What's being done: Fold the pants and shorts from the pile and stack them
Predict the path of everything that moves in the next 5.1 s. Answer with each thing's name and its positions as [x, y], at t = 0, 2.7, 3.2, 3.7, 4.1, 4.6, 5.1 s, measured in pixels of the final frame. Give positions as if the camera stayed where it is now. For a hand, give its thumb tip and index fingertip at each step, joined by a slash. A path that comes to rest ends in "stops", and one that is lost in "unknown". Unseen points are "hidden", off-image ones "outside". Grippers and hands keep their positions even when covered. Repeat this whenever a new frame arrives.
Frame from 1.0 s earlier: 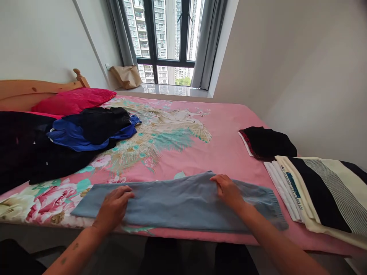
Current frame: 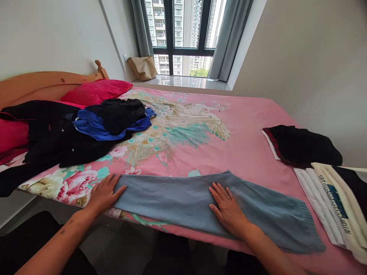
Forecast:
light blue-gray pants: [201, 205] [242, 200] [246, 207] stops
left hand: [124, 186]/[120, 174] [328, 219]/[305, 199] [198, 209]/[193, 197] [218, 268]/[219, 240] [216, 254]/[210, 228] [213, 248]/[204, 225] [223, 239]/[210, 218]
right hand: [210, 205]/[208, 189] outside [318, 244]/[302, 229] [272, 209]/[268, 199] [270, 210]/[267, 199] [269, 210]/[268, 199] [255, 222]/[254, 206]

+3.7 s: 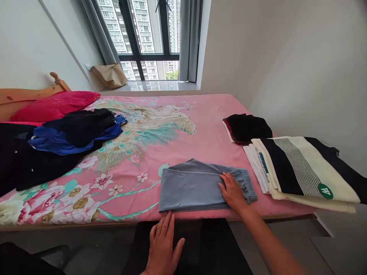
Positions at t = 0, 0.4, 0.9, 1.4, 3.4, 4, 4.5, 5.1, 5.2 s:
left hand: [178, 238]/[176, 215] [178, 228]/[173, 210] [177, 225]/[170, 209] [180, 214]/[175, 203] [182, 188]/[180, 185] [170, 170]/[174, 168] [170, 171]/[167, 172] [209, 192]/[212, 182] [212, 197]/[216, 183]
right hand: [221, 182]/[220, 176] [221, 184]/[220, 177] [220, 184]/[220, 177] [206, 195]/[206, 183] [223, 184]/[227, 174] [235, 179]/[237, 179] [232, 178]/[237, 182] [251, 183]/[252, 179] [247, 177]/[248, 171]

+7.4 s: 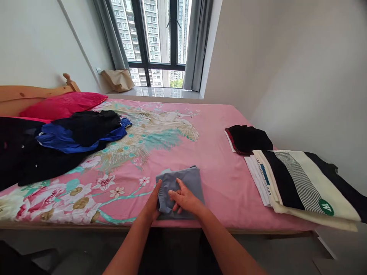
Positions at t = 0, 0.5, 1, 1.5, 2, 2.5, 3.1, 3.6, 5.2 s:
light blue-gray pants: [181, 192] [183, 193] [183, 194] [183, 194] [187, 194] [200, 176] [189, 197] [193, 199] hidden
left hand: [164, 182]/[174, 187] [181, 194]/[182, 188] [164, 190]/[159, 178] [183, 208]/[178, 183] [181, 207]/[177, 182] [194, 185]/[194, 172] [179, 187]/[179, 180] [183, 210]/[184, 202] unknown
right hand: [170, 192]/[177, 179] [193, 192]/[191, 186] [189, 195]/[184, 187] [191, 183]/[198, 171] [199, 197]/[197, 195] [196, 184]/[196, 165] [204, 197]/[205, 185] [228, 222]/[221, 220] unknown

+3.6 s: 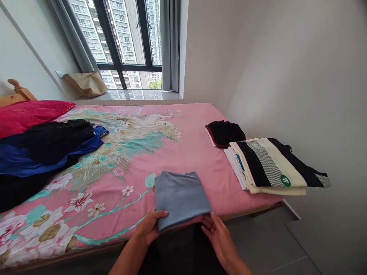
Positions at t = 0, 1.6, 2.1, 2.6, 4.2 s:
light blue-gray pants: [181, 199] hidden hidden [226, 130] [226, 130]

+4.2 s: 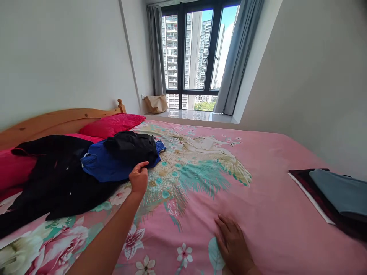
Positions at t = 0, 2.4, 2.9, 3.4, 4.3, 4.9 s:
black shorts with teal logo: [132, 147] hidden outside hidden outside outside

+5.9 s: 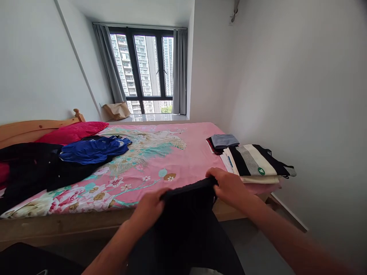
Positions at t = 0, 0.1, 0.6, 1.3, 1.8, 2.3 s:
black shorts with teal logo: [186, 214] [181, 208] [180, 216] [190, 204] [188, 184] [193, 229]
left hand: [164, 201]/[174, 193] [150, 196]/[160, 186] [147, 186]/[154, 179] [149, 188]/[158, 178] [154, 170]/[152, 170] [135, 245]/[157, 234]
right hand: [219, 187]/[208, 181] [225, 188]/[215, 183] [219, 175]/[212, 174] [229, 162]/[220, 157] [230, 153]/[220, 149] [248, 217]/[230, 214]

